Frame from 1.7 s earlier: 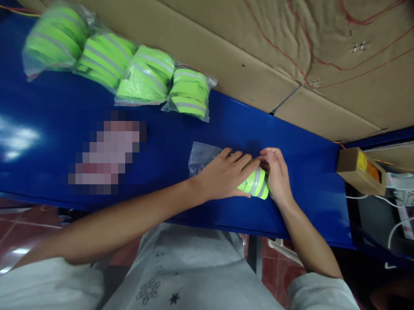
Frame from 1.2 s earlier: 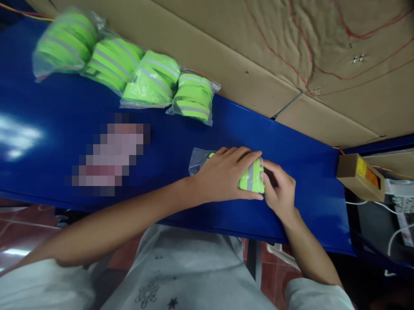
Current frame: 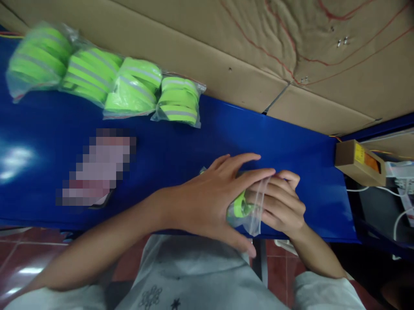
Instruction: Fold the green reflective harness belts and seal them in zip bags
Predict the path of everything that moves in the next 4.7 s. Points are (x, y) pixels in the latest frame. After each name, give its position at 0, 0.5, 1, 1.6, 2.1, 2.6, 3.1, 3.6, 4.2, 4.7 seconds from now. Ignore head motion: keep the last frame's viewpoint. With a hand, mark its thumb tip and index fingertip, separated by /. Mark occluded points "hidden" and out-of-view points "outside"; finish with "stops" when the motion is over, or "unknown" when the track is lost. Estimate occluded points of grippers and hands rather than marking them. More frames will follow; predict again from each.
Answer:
green reflective harness belt: (238, 205) (240, 186) (246, 193) (247, 184) (246, 194) (241, 187) stops
clear zip bag: (242, 207) (242, 186) (247, 193) (250, 185) (248, 194) (243, 186) (241, 188) (241, 185) stops
left hand: (251, 245)/(273, 171) (256, 210)/(276, 166) (261, 200)/(288, 196) (271, 207)/(274, 174) (265, 202)/(276, 189) (262, 185)/(266, 173) (253, 164)/(254, 161) (259, 168)/(253, 164) (251, 162)/(249, 163) (247, 159)/(249, 161)
right hand: (248, 208)/(240, 203) (261, 204)/(258, 189) (274, 200)/(282, 190) (267, 202)/(267, 186) (251, 213)/(256, 195) (257, 198)/(256, 187) (272, 185)/(277, 182) (268, 175)/(267, 171) (268, 173)/(266, 171) (264, 171)/(267, 170)

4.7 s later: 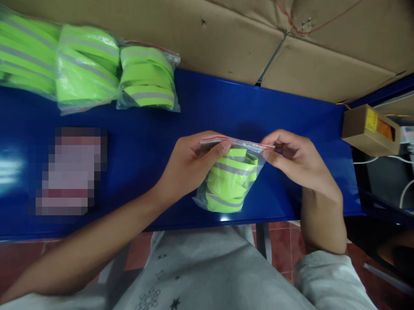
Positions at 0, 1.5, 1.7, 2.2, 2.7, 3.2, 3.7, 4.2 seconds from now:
green reflective harness belt: (229, 179) (242, 192) (244, 192) (244, 199) (239, 206) (248, 148) (209, 113) (204, 101)
clear zip bag: (229, 175) (241, 188) (242, 188) (242, 197) (238, 203) (248, 145) (206, 110) (200, 98)
left hand: (234, 144)/(238, 145) (246, 166)/(241, 141) (249, 174)/(247, 160) (248, 180)/(245, 165) (250, 190)/(246, 167) (242, 171)/(237, 147) (215, 135)/(215, 109) (253, 235)/(236, 225)
right hand: (258, 155)/(261, 153) (249, 158)/(253, 161) (248, 159)/(250, 161) (242, 166)/(243, 166) (235, 171)/(237, 170) (287, 117)/(271, 114) (237, 154)/(231, 147) (211, 194)/(211, 195)

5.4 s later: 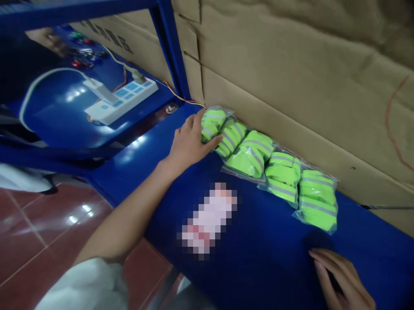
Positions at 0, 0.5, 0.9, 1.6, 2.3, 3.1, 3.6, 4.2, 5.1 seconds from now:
green reflective harness belt: (212, 123) (210, 123) (242, 162) (332, 269) (350, 278) (360, 283) (362, 284) (352, 276) (356, 278)
clear zip bag: (212, 122) (210, 123) (242, 162) (331, 268) (350, 277) (354, 280) (360, 283) (350, 274) (351, 279)

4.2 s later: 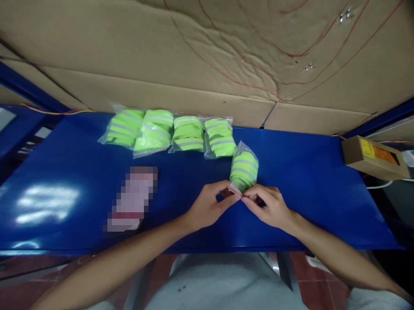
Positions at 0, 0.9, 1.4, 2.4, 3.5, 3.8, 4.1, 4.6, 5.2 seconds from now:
green reflective harness belt: (244, 171) (245, 170) (245, 170) (247, 169) (239, 183) (239, 185) (238, 185) (239, 188) (241, 190)
clear zip bag: (243, 171) (244, 173) (244, 172) (254, 170) (246, 183) (246, 184) (245, 185) (246, 188) (245, 190)
left hand: (241, 196)/(241, 197) (238, 194)/(236, 194) (240, 195)/(238, 199) (242, 202)/(240, 176) (235, 196)/(241, 172) (234, 198)/(242, 174) (232, 197)/(242, 174) (235, 201)/(245, 177) (234, 203)/(248, 180)
right hand: (243, 201)/(246, 199) (245, 191)/(247, 196) (246, 192)/(247, 199) (268, 168)/(258, 165) (254, 189)/(251, 176) (253, 193)/(251, 180) (251, 194)/(247, 179) (251, 198)/(246, 185) (246, 203)/(242, 188)

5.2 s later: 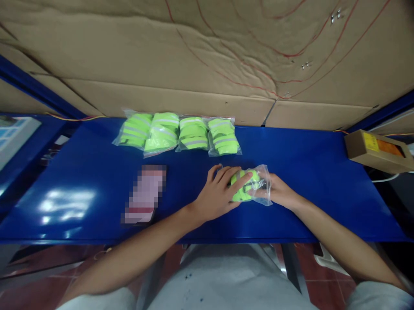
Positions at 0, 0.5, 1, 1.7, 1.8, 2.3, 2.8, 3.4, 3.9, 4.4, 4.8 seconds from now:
green reflective harness belt: (244, 184) (248, 174) (248, 173) (249, 173) (248, 174) (249, 175) (248, 176) (249, 176) (249, 177) (251, 178) (260, 171)
clear zip bag: (248, 184) (249, 174) (247, 173) (247, 173) (247, 174) (248, 175) (247, 177) (248, 177) (248, 177) (249, 179) (246, 172)
left hand: (238, 197)/(250, 175) (236, 185)/(238, 158) (234, 187)/(238, 162) (236, 184)/(237, 164) (237, 185)/(237, 164) (238, 185)/(238, 167) (234, 184)/(239, 168) (235, 184)/(239, 168) (235, 185)/(239, 168) (236, 186)/(240, 169) (235, 183)/(237, 165)
right hand: (249, 196)/(245, 182) (257, 179)/(256, 168) (256, 178)/(252, 164) (256, 178)/(251, 170) (256, 178)/(251, 170) (256, 181)/(250, 174) (255, 186)/(250, 177) (255, 186)/(249, 176) (255, 185)/(250, 178) (252, 189)/(249, 176) (265, 176)/(260, 167)

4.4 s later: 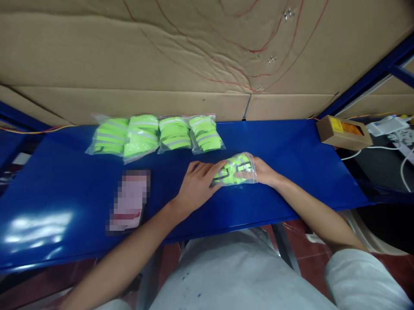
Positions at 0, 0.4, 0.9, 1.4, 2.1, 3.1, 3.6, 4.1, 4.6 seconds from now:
green reflective harness belt: (235, 170) (242, 161) (242, 161) (261, 134) (232, 169) (239, 156) (241, 170) (237, 169) (241, 170)
clear zip bag: (234, 171) (229, 164) (227, 164) (198, 136) (255, 121) (239, 122) stops
left hand: (222, 179)/(224, 162) (220, 176)/(220, 159) (217, 173)/(217, 157) (189, 151)/(181, 133) (250, 129)/(248, 112) (212, 172)/(223, 170) (229, 184)/(238, 173) (217, 173)/(225, 166) (225, 185)/(240, 166)
right hand: (236, 179)/(233, 168) (247, 166)/(243, 159) (247, 165)/(245, 158) (270, 139)/(268, 134) (238, 176)/(235, 166) (259, 149)/(270, 129) (240, 176)/(233, 167) (238, 188)/(228, 163) (250, 162)/(238, 151)

